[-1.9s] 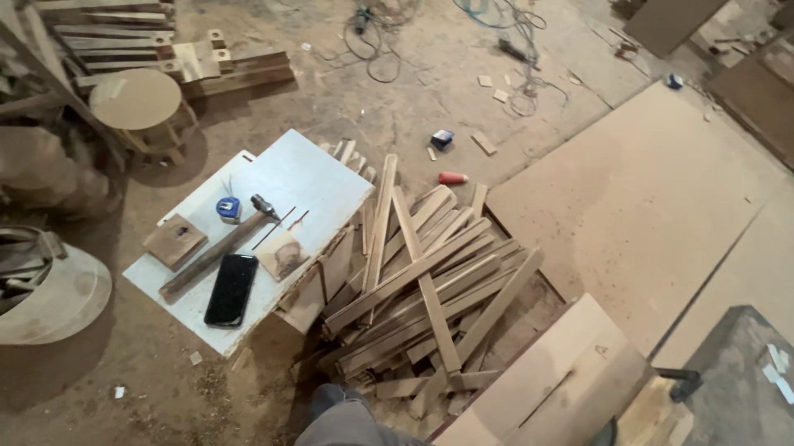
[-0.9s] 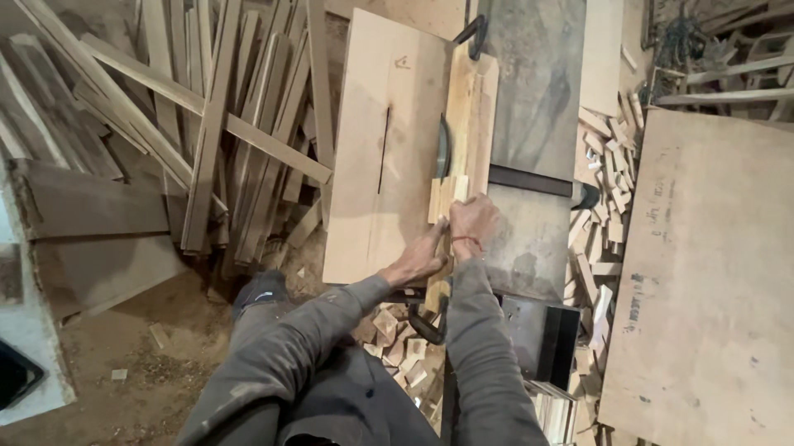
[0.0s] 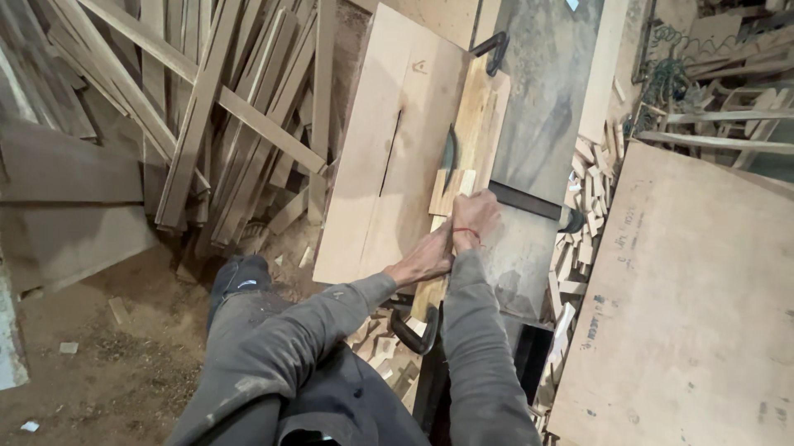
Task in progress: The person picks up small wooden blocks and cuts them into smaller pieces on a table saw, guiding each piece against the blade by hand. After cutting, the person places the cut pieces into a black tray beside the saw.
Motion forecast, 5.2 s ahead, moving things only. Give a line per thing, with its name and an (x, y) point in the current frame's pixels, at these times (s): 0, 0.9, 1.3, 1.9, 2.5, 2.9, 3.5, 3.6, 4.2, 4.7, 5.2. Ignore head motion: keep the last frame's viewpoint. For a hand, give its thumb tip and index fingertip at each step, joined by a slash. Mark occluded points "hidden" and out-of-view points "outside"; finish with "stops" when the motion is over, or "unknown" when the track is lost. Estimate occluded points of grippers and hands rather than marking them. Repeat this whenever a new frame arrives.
small wooden block with a pale edge: (453, 193) (500, 170) (420, 274) (416, 280) (452, 243) (448, 236) (449, 216) (450, 214) (455, 202) (457, 199) (465, 193)
left hand: (458, 253)/(460, 211) (410, 264)/(426, 242) (403, 268)/(408, 259) (398, 273)/(402, 270) (431, 273)/(444, 252) (437, 277)/(448, 246) (444, 260)/(450, 222) (446, 256)/(452, 223) (451, 242)/(460, 209) (455, 245)/(460, 213) (464, 239)/(466, 206)
right hand: (467, 199)/(471, 199) (500, 173)/(510, 179) (427, 291)/(433, 281) (444, 320)/(455, 309) (459, 252)/(470, 246) (457, 244)/(465, 244) (459, 224)/(467, 223) (460, 221)/(468, 221) (457, 210)/(472, 211) (467, 208)/(475, 208) (469, 201)/(479, 201)

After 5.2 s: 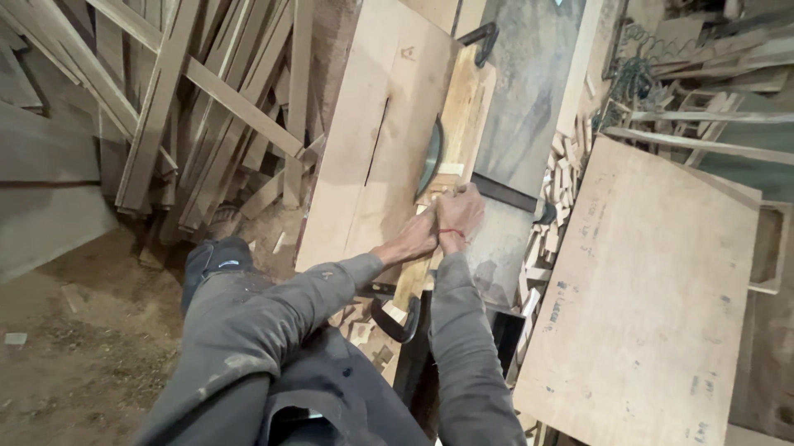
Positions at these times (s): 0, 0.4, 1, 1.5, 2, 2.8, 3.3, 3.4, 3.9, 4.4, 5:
small wooden block with a pale edge: (444, 182) (454, 161) (422, 262) (416, 256) (427, 229) (428, 207) (432, 197) (433, 196) (433, 194) (435, 191) (440, 187)
left hand: (442, 227)/(445, 195) (438, 238)/(444, 217) (409, 259)/(409, 257) (389, 255)/(395, 240) (417, 271)/(426, 235) (434, 252)/(429, 208) (439, 238)/(436, 197) (445, 238)/(444, 205) (442, 241)/(442, 207) (443, 240)/(443, 205) (447, 236)/(448, 203)
right hand: (448, 190)/(458, 190) (454, 164)/(463, 165) (432, 284)/(440, 274) (433, 262)/(438, 260) (435, 240)/(443, 244) (438, 216)/(446, 220) (441, 202)/(450, 207) (442, 202)/(450, 206) (442, 198)/(451, 204) (443, 196)/(453, 200) (445, 191)/(454, 198)

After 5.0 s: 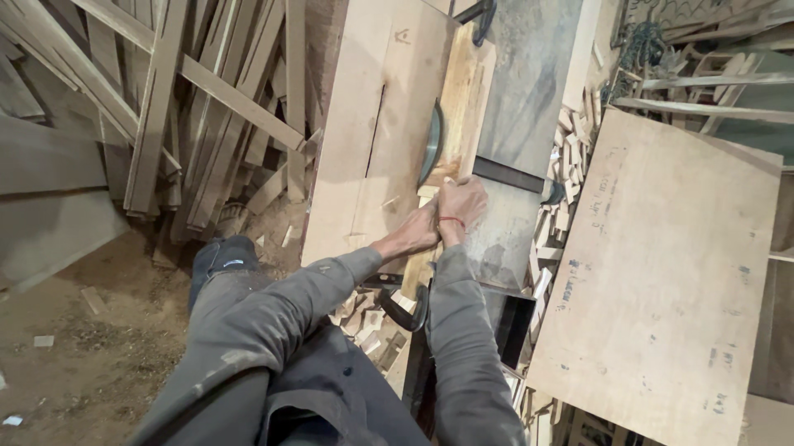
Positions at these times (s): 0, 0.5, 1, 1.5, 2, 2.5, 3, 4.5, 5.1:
small wooden block with a pale edge: (443, 173) (450, 158) (401, 275) (377, 232) (350, 283) (361, 326) (363, 333) (345, 365) (358, 409)
left hand: (451, 223)/(451, 190) (450, 212)/(451, 169) (380, 279)/(387, 259) (364, 248)/(376, 239) (326, 280)/(333, 267) (345, 330)/(361, 316) (351, 315)/(355, 313) (323, 336)/(333, 330) (327, 326)/(329, 321)
right hand: (448, 178)/(457, 183) (451, 160)/(461, 165) (413, 291)/(417, 285) (369, 327)/(374, 317) (379, 329)/(389, 318) (371, 338)/(378, 331) (385, 360)/(384, 343) (339, 393)/(343, 373) (353, 415)/(349, 405)

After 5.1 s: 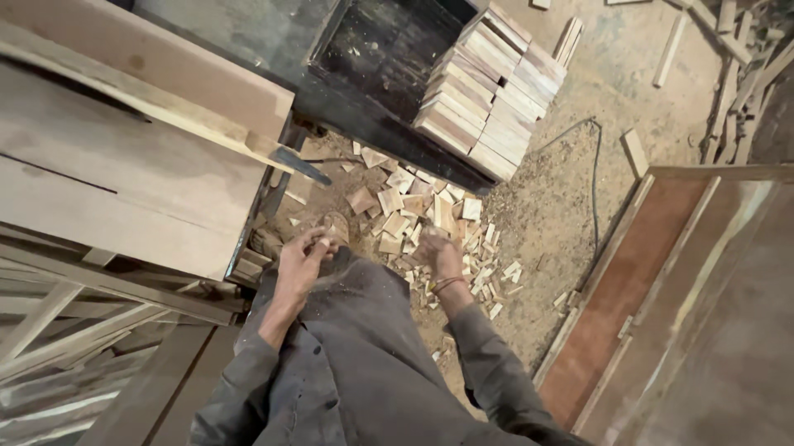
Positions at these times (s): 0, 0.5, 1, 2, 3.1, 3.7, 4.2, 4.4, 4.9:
bunch of upright wooden blocks: (458, 105) (458, 105) (458, 105) (447, 96) (390, 50) (387, 28) (385, 26) (386, 25) (378, 45)
left hand: (324, 239)/(327, 229) (313, 238)/(313, 225) (292, 242)/(295, 229) (281, 244)/(282, 232) (280, 240)/(282, 226) (272, 251)/(273, 239) (272, 244)/(277, 231) stops
right hand: (440, 225)/(434, 222) (449, 109)/(470, 79) (430, 121)/(447, 74) (448, 136)/(487, 99) (388, 75)/(419, 11) (384, 48)/outside (387, 55)/(385, 45) (381, 66)/(380, 47) (391, 47)/(401, 36)

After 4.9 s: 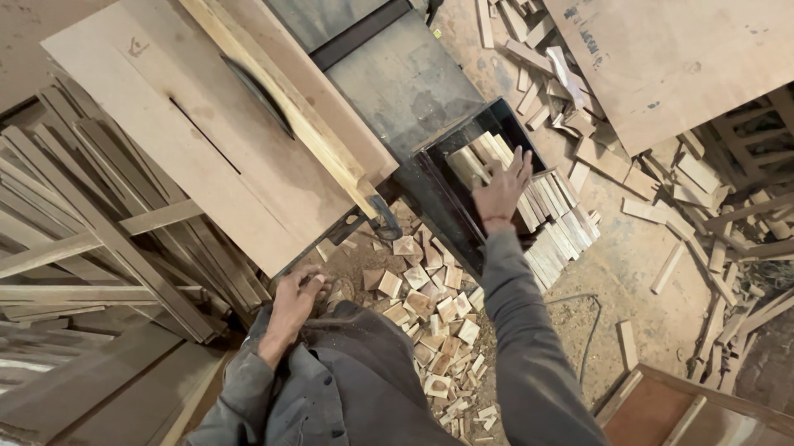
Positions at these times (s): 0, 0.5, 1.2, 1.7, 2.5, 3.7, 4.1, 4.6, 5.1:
small brown-grained wooden block: hidden hidden (401, 231) (351, 239) (347, 251) (334, 146) (319, 132) (306, 122) (296, 104)
left hand: (319, 277)/(321, 268) (319, 276)/(323, 267) (336, 265)/(345, 257) (336, 259)/(337, 241) (325, 280)/(324, 258) (350, 181)/(333, 151) (337, 165)/(317, 134) (350, 172)/(327, 138) (340, 154)/(315, 118)
right hand: (476, 174)/(488, 170) (466, 189)/(476, 179) (425, 235)/(419, 228) (378, 241)/(366, 233) (378, 236)/(365, 242) (351, 149)/(358, 143) (335, 132)/(343, 125) (326, 116)/(331, 110) (317, 98)/(323, 91)

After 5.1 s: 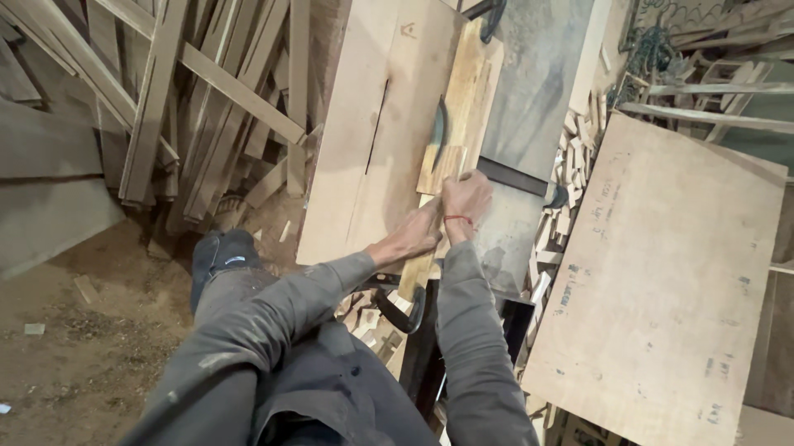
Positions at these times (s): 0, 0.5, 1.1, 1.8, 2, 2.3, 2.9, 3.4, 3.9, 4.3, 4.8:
small brown-grained wooden block: (442, 168) (459, 156) (428, 249) (399, 307) (406, 276) (422, 244) (429, 225) (434, 206) (436, 192) (438, 185) (443, 175)
left hand: (434, 230)/(443, 191) (441, 242)/(446, 212) (391, 243)/(401, 208) (378, 308)/(385, 297) (390, 272)/(381, 268) (386, 252)/(390, 231) (417, 261)/(425, 227) (422, 245)/(428, 205) (431, 232)/(441, 189) (435, 248)/(440, 206) (439, 236)/(445, 196)
right hand: (455, 180)/(461, 179) (464, 160)/(468, 161) (453, 260)/(451, 258) (445, 324)/(459, 314) (417, 305)/(426, 297) (432, 255)/(440, 253) (435, 234)/(444, 239) (440, 216)/(448, 221) (443, 200)/(452, 205) (448, 190)/(459, 193) (453, 182)/(463, 186)

